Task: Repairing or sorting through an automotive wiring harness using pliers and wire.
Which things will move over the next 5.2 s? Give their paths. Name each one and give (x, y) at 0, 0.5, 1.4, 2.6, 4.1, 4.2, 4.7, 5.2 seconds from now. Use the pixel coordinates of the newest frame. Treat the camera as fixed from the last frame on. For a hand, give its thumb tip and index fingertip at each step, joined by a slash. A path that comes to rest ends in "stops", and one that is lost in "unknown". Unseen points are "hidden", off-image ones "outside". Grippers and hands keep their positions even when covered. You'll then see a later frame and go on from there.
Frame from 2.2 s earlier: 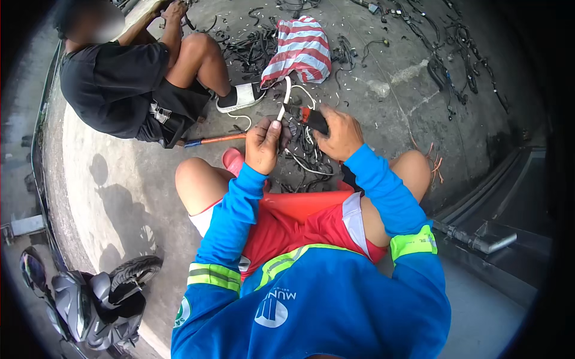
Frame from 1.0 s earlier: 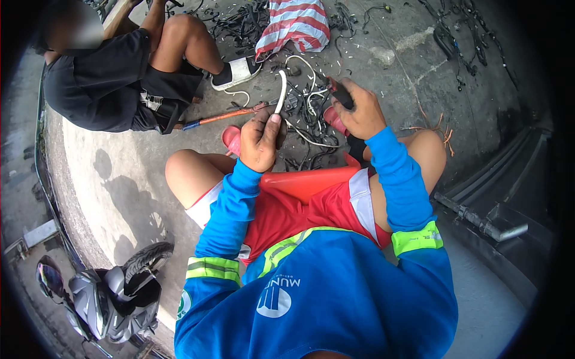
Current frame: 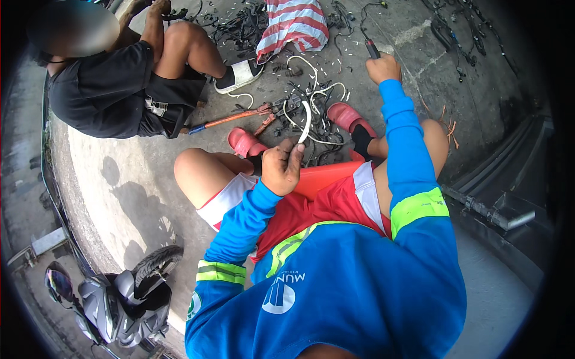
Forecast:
white electrical cable piece: (306, 128) (283, 95) (316, 133) (291, 111) (288, 117) (287, 118) (289, 116) (291, 120)
orange and black utility knife: (372, 49) (312, 104) (366, 65) (315, 116) (313, 119) (313, 119) (313, 111) (341, 90)
left hand: (298, 146)/(301, 145) (275, 111)/(285, 115) (307, 146)/(307, 150) (290, 126)/(290, 136) (291, 131)/(293, 144) (289, 129)/(292, 141) (292, 128)/(287, 135) (293, 131)/(290, 136)
right hand: (369, 60)/(373, 62) (314, 113)/(314, 98) (363, 79)/(367, 75) (324, 122)/(322, 109) (322, 127)/(318, 110) (322, 127)/(318, 111) (317, 120)/(313, 106) (342, 100)/(345, 92)

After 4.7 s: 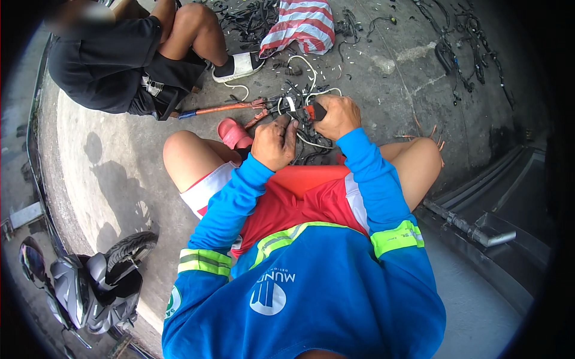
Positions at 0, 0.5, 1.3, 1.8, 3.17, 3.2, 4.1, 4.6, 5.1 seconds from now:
white electrical cable piece: (293, 111) (294, 116) (295, 117) (300, 120) (310, 125) (312, 125) (310, 124) (299, 122) (304, 129)
orange and black utility knife: (315, 111) (346, 95) (320, 111) (323, 111) (347, 95) (348, 95) (343, 130) (370, 107) (346, 128)
left hand: (294, 123)/(288, 129) (295, 126)/(291, 131) (294, 125)/(291, 132) (299, 125)/(296, 124) (300, 133)/(310, 137) (301, 133)/(311, 137) (296, 137)/(298, 134) (288, 135)/(290, 130) (294, 145)/(295, 132)
right hand: (318, 120)/(316, 106) (345, 105)/(349, 98) (328, 119)/(328, 106) (329, 116)/(330, 107) (327, 94)/(325, 98) (330, 93)/(328, 97) (362, 135)/(359, 123) (395, 119)/(393, 109) (370, 134)/(366, 124)

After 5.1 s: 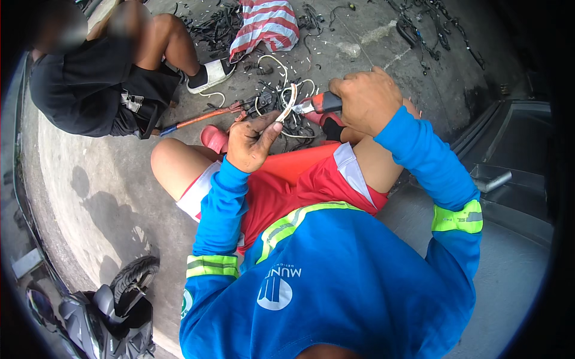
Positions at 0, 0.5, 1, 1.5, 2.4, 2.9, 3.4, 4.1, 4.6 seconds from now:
white electrical cable piece: (287, 110) (294, 123) (286, 117) (288, 124) (293, 96) (282, 74) (279, 70) (333, 111) (268, 76)
orange and black utility knife: (325, 102) (344, 59) (330, 107) (328, 104) (314, 67) (318, 64) (298, 86) (334, 50) (296, 94)
left hand: (280, 126)/(278, 115) (283, 147)/(284, 135) (277, 133)/(278, 121) (278, 141)/(278, 127) (282, 109)/(292, 121) (278, 95)/(286, 100) (278, 89)/(283, 96) (315, 131)/(315, 128) (265, 92)/(272, 98)
right hand: (349, 103)/(343, 95) (366, 69)/(358, 62) (354, 114)/(348, 102) (350, 106)/(346, 96) (295, 67)/(299, 73) (302, 67)/(303, 65) (308, 91)/(304, 78) (337, 62)/(338, 59) (303, 106)/(299, 85)

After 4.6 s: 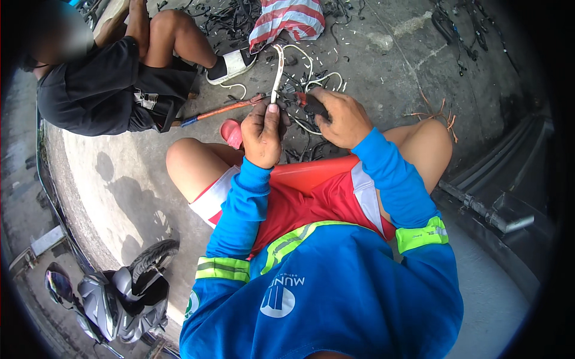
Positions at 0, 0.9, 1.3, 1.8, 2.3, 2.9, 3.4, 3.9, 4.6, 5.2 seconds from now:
white electrical cable piece: (277, 84) (277, 87) (277, 87) (275, 100) (284, 92) (281, 90) (268, 90) (279, 91) (290, 102) (287, 104)
orange and black utility knife: (311, 103) (302, 104) (304, 100) (371, 49) (309, 106) (309, 93) (374, 58) (319, 101) (322, 101) (325, 101)
left hand: (273, 104)/(283, 110) (275, 109)/(281, 117) (277, 108)/(282, 117) (273, 121)/(280, 117) (280, 115)/(289, 118) (279, 108)/(288, 114) (265, 108)/(276, 109) (273, 113)/(279, 110) (279, 124)/(281, 119) (277, 126)/(279, 121)
right hand: (318, 117)/(315, 93) (318, 108)/(312, 96) (316, 105)/(312, 94) (373, 64)/(375, 58) (323, 114)/(317, 96) (320, 100)/(318, 83) (367, 65)/(369, 53) (329, 108)/(332, 93) (349, 100)/(339, 89) (354, 100)/(344, 90)

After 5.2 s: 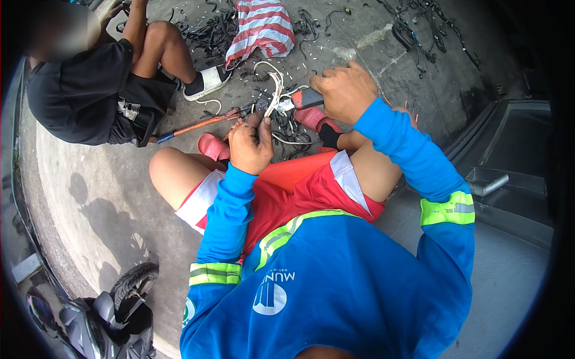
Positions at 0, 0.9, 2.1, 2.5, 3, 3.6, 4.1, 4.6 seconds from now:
white electrical cable piece: (274, 101) (279, 105) (285, 108) (281, 96) (276, 86) (268, 88) (270, 86) (263, 90)
orange and black utility knife: (306, 98) (312, 101) (311, 94) (308, 66) (296, 105) (289, 100) (290, 95) (334, 78)
left hand: (265, 120)/(266, 117) (272, 125)/(275, 117) (278, 126)/(285, 122) (275, 121)/(286, 127) (273, 110)/(281, 120) (268, 108)/(270, 118) (273, 102)/(273, 110) (261, 111)/(267, 112)
right hand: (331, 95)/(322, 87) (336, 98)/(327, 89) (291, 102)/(294, 105) (295, 76)/(295, 82) (304, 113)/(305, 98) (301, 104)/(297, 94) (295, 101)/(295, 90) (329, 87)/(334, 81)

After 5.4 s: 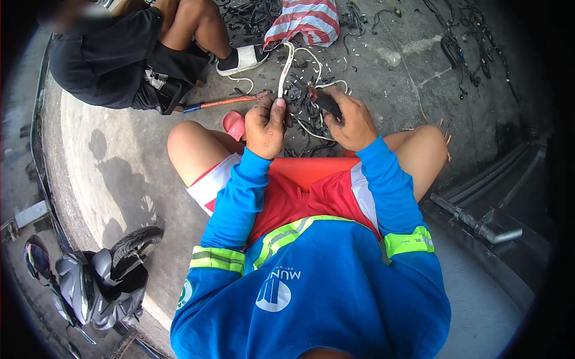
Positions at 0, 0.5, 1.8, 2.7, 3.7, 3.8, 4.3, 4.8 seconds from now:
white electrical cable piece: (283, 78) (288, 84) (298, 87) (297, 90) (295, 91) (295, 92) (301, 97) (311, 111)
orange and black utility knife: (324, 101) (311, 103) (320, 106) (360, 89) (326, 108) (326, 109) (330, 106) (362, 63)
left hand: (282, 98)/(289, 106) (284, 105)/(284, 113) (292, 108)/(297, 114) (290, 113)/(292, 123) (290, 113)/(293, 115) (290, 113)/(293, 113) (294, 117)/(292, 120) (298, 131)/(298, 128)
right hand: (327, 112)/(325, 90) (326, 113)/(323, 98) (331, 115)/(330, 98) (362, 101)/(365, 94) (337, 115)/(335, 104) (337, 118)/(337, 104) (347, 110)/(345, 100) (377, 74)/(376, 73)

